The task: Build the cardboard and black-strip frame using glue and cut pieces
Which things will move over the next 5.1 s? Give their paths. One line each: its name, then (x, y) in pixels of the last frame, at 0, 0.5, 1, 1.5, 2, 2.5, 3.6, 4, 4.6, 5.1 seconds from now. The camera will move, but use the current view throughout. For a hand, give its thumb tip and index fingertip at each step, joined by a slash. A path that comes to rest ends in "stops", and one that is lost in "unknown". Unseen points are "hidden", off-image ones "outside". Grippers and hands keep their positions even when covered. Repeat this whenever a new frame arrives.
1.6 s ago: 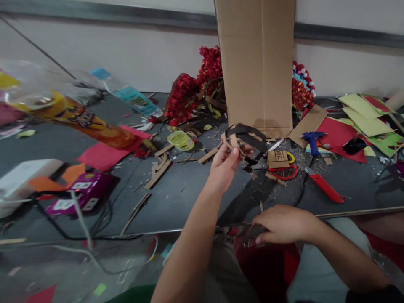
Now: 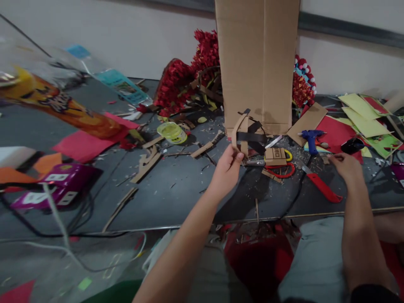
cardboard and black-strip frame: (247, 138) (251, 136) (256, 141) (255, 145) (264, 152) stops
small cardboard scrap: (326, 159) (325, 159) (326, 160) (316, 156) (299, 171) (290, 174) stops
left hand: (245, 151)/(248, 149) (243, 158)/(247, 155) (245, 163)/(246, 162) (239, 169)/(237, 162) (246, 173)/(245, 170) stops
right hand: (328, 156)/(332, 159) (325, 157)/(329, 159) (323, 160)/(326, 162) (315, 154)/(317, 151) (299, 180)/(302, 173) (293, 183)/(297, 179) stops

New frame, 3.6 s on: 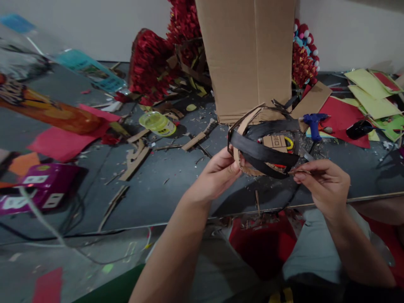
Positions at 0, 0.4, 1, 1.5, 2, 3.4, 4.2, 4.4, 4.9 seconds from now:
small cardboard scrap: (293, 172) (293, 171) (294, 172) (294, 170) (300, 173) (301, 175) (300, 175) (298, 173) (295, 174)

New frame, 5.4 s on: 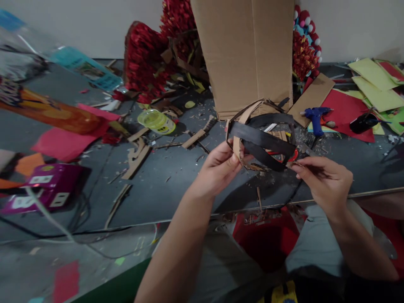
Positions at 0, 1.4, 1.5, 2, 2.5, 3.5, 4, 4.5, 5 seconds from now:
cardboard and black-strip frame: (261, 137) (252, 139) (252, 139) (255, 141) (255, 141) (255, 138) stops
small cardboard scrap: (292, 165) (288, 159) (286, 159) (285, 159) (284, 159) (288, 157) (287, 155) stops
left hand: (240, 158)/(241, 152) (237, 145)/(238, 146) (237, 145)/(238, 146) (243, 148)/(242, 148) (244, 149)/(243, 148) (249, 153)/(245, 151) (244, 153)/(243, 150) stops
right hand: (292, 168)/(295, 164) (288, 160)/(290, 155) (288, 159)/(288, 157) (286, 157)/(287, 163) (286, 156)/(286, 163) (289, 153)/(294, 164) stops

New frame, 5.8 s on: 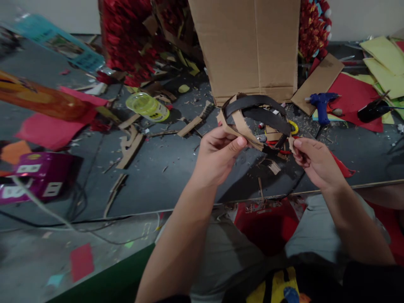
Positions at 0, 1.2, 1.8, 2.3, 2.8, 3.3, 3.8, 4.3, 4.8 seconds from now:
cardboard and black-strip frame: (256, 123) (263, 115) (260, 121) (254, 125) (256, 133) (254, 133) (226, 124) (179, 124) (183, 132)
small cardboard scrap: (292, 144) (296, 140) (293, 141) (291, 141) (285, 148) (276, 150) (268, 152) stops
left hand: (247, 139)/(243, 137) (263, 148)/(258, 142) (254, 142)/(250, 138) (236, 125)/(235, 129) (234, 118)/(236, 125) (229, 119)/(231, 125) (192, 116)/(194, 114) (135, 110)/(138, 119) unknown
right hand: (291, 141)/(295, 153) (296, 138)/(295, 141) (296, 141)/(296, 140) (294, 142)/(295, 142) (287, 148)/(286, 147) (284, 152)/(278, 149) (294, 144)/(304, 153) (307, 137)/(319, 158) (287, 147)/(284, 148)

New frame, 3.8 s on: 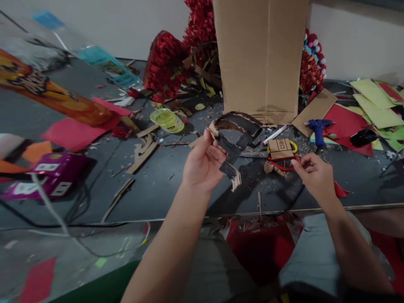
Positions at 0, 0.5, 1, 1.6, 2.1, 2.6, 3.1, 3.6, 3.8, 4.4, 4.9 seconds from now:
cardboard and black-strip frame: (235, 141) (197, 140) (200, 147) (203, 156) (214, 158) (242, 161) (265, 161) (265, 161) (268, 161) (272, 164) (270, 164)
tiny cardboard strip: hidden hidden hidden hidden (284, 135) (282, 169) (294, 159) stops
left hand: (207, 134)/(212, 133) (166, 127)/(167, 135) unknown
right hand: (293, 162)/(301, 171) (304, 157)/(314, 177) (286, 164)/(283, 165) (275, 126)/(272, 128) (279, 137)/(278, 136) (288, 179)/(284, 173) (294, 169)/(294, 163) (293, 165)/(289, 164) (295, 163)/(292, 164) (299, 165)/(290, 165) (299, 165)/(290, 164)

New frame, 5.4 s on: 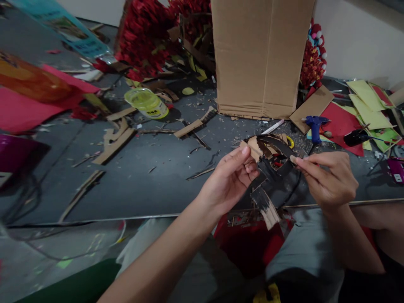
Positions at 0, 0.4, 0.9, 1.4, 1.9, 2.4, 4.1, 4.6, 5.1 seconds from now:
cardboard and black-strip frame: (270, 162) (271, 159) (270, 159) (271, 162) (270, 163) (268, 159) (256, 148) (250, 146) (250, 148)
tiny cardboard strip: (292, 158) (294, 158) (292, 159) (295, 160) (296, 162) (307, 161) (300, 165) (294, 170) (294, 172)
right hand: (297, 164)/(291, 162) (299, 162)/(294, 164) (295, 165)/(289, 164) (300, 163)/(296, 164) (298, 166)/(296, 165) (307, 165)/(318, 157) (300, 170)/(295, 166) (293, 179)/(289, 168) (292, 181)/(290, 170)

